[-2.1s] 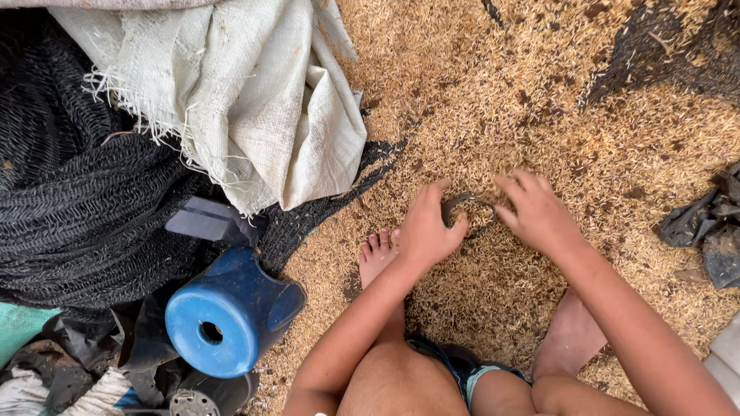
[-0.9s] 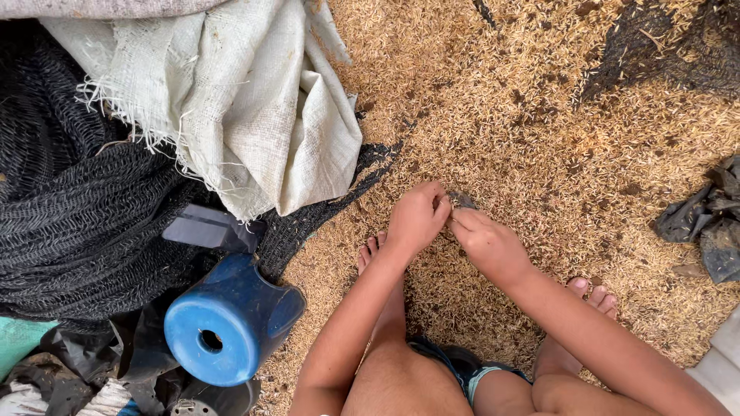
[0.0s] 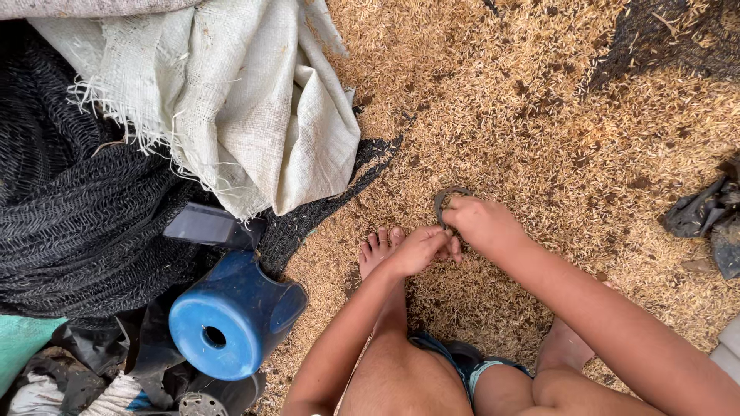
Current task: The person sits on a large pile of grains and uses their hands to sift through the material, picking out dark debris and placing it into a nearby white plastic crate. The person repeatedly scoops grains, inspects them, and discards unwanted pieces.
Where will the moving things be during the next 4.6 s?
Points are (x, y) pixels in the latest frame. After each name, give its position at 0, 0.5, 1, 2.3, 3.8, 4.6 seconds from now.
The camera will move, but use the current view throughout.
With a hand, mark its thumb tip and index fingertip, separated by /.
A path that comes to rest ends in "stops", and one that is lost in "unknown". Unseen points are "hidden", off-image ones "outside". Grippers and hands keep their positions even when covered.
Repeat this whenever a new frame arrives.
small black plastic planting bag: (452, 208) (462, 210) (461, 215) (457, 203) (479, 200) (482, 211)
left hand: (450, 230)/(458, 251) (478, 201)/(486, 189) (449, 196)/(457, 186) (451, 209)/(444, 211) (471, 196)/(464, 200) (473, 223)/(464, 238)
right hand: (457, 227)/(452, 225) (546, 206)/(550, 198) (516, 272)/(510, 236) (479, 247)/(462, 217) (496, 234)/(477, 209) (518, 250)/(477, 227)

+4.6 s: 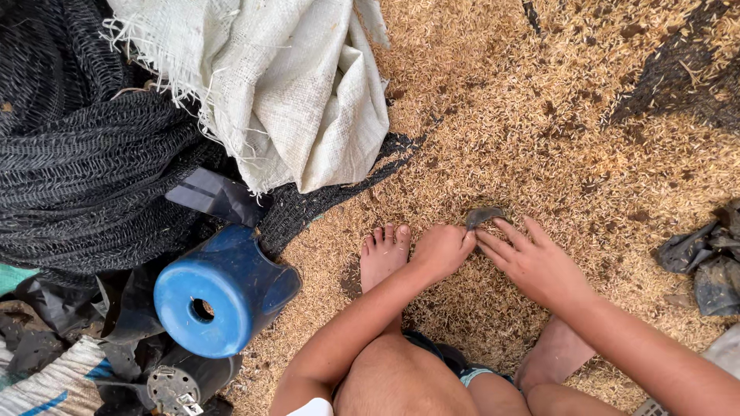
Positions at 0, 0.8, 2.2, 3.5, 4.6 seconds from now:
left hand: (473, 234)/(461, 247) (466, 224)/(454, 235) (484, 211)/(488, 201) (462, 223)/(446, 226) (478, 208)/(475, 188)
right hand: (515, 265)/(479, 237) (507, 228)/(505, 207) (513, 233)/(507, 219) (507, 246)/(491, 215) (492, 231)/(493, 212)

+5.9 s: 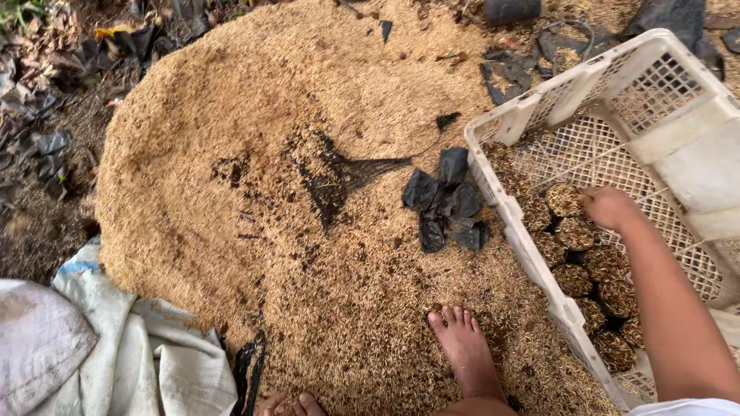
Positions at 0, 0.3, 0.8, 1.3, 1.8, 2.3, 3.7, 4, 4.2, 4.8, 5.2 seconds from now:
left hand: (284, 399)/(294, 388) (287, 397)/(302, 385) (313, 302)/(304, 291) (290, 204)/(277, 189) (283, 207)/(262, 197) (274, 186)/(265, 194) (326, 344)/(305, 340) (338, 345)/(318, 339) (324, 327)/(292, 329) (371, 324)/(372, 321) (349, 353)/(334, 349)
right hand: (578, 196)/(580, 193) (469, 285)/(483, 266) (392, 219)/(377, 200) (271, 170)/(249, 169) (299, 151)/(296, 142) (306, 166)/(306, 172) (366, 371)/(335, 327) (375, 306)/(354, 292) (369, 298)/(347, 270) (380, 313)/(384, 294) (403, 295)/(406, 267)

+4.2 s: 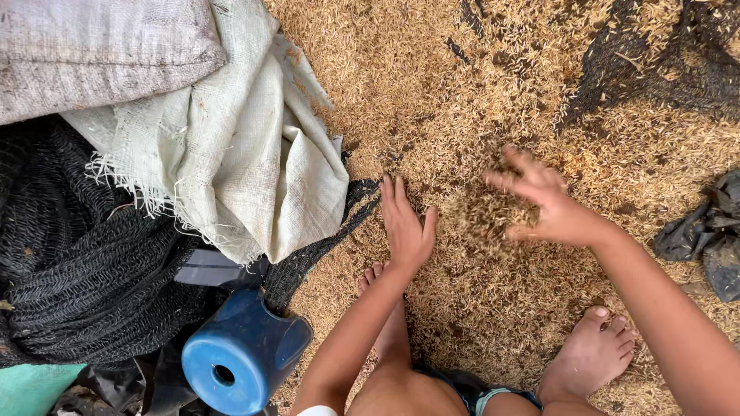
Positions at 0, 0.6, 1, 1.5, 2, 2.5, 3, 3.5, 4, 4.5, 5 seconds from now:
left hand: (434, 204)/(397, 178) (481, 237)/(476, 229) (445, 250)/(419, 223) (486, 255)/(452, 236) (530, 65)/(551, 28) outside (538, 7)/outside (566, 10)/(514, 9) (504, 133)/(493, 160) (462, 221)/(462, 217) (449, 193)/(401, 166)
right hand: (507, 218)/(503, 167) (497, 234)/(508, 215) (537, 237)/(559, 210) (493, 251)/(517, 233) (549, 28)/outside outside outside outside (576, 117)/(547, 123) (500, 218)/(507, 218) (526, 112)/(539, 73)

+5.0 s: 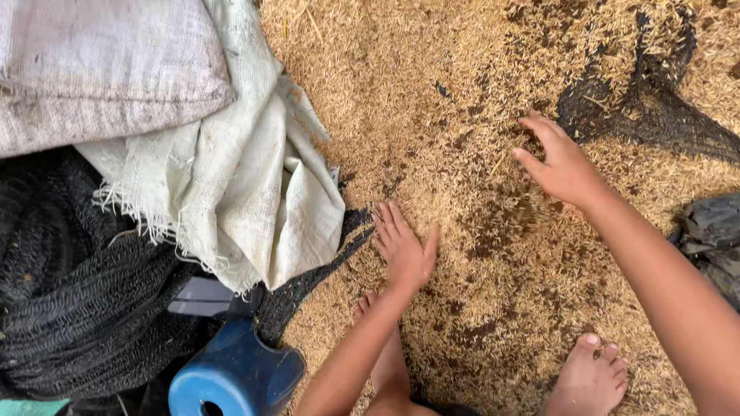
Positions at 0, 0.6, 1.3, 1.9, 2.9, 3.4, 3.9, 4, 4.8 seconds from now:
left hand: (440, 222)/(394, 197) (438, 244)/(430, 244) (469, 250)/(463, 251) (394, 226)/(376, 205) (476, 256)/(430, 229) (437, 274)/(393, 250) (463, 268)/(461, 262) (452, 257)/(444, 255) (480, 298)/(443, 281)
right hand: (507, 148)/(517, 114) (484, 237)/(479, 208) (492, 239)/(514, 224) (473, 346)/(450, 327) (502, 237)/(530, 220) (542, 261)/(575, 233) (505, 258)/(534, 248) (508, 252)/(537, 241) (488, 294)/(505, 282)

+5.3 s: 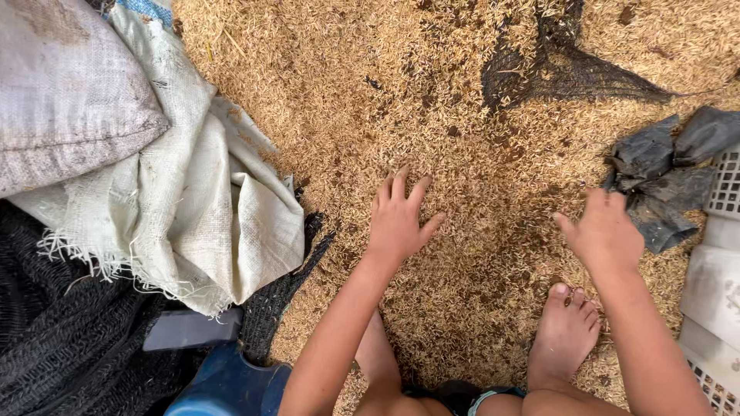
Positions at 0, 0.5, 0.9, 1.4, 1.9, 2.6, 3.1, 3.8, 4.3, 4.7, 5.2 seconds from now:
small black plastic planting bag: (613, 187) (525, 216) (425, 250) (405, 218) (405, 211) (370, 214) (373, 220) (381, 230) (386, 233) (391, 234) (385, 224)
left hand: (443, 214)/(424, 176) (466, 256)/(443, 213) (416, 213)/(412, 212) (405, 190)/(390, 185) (389, 189)/(384, 185) (377, 218)/(373, 199) (385, 206)/(379, 210) (404, 228)/(391, 197) (407, 228)/(392, 203) (403, 240)/(395, 202) (377, 237)/(373, 201)
right hand: (553, 218)/(584, 196) (560, 222)/(549, 214) (489, 198)/(496, 162) (426, 182)/(418, 174) (428, 184)/(421, 178) (447, 254)/(410, 229) (431, 213)/(420, 175) (403, 203)/(409, 178) (414, 219)/(397, 203) (416, 178)/(402, 176) (406, 157)/(387, 133)

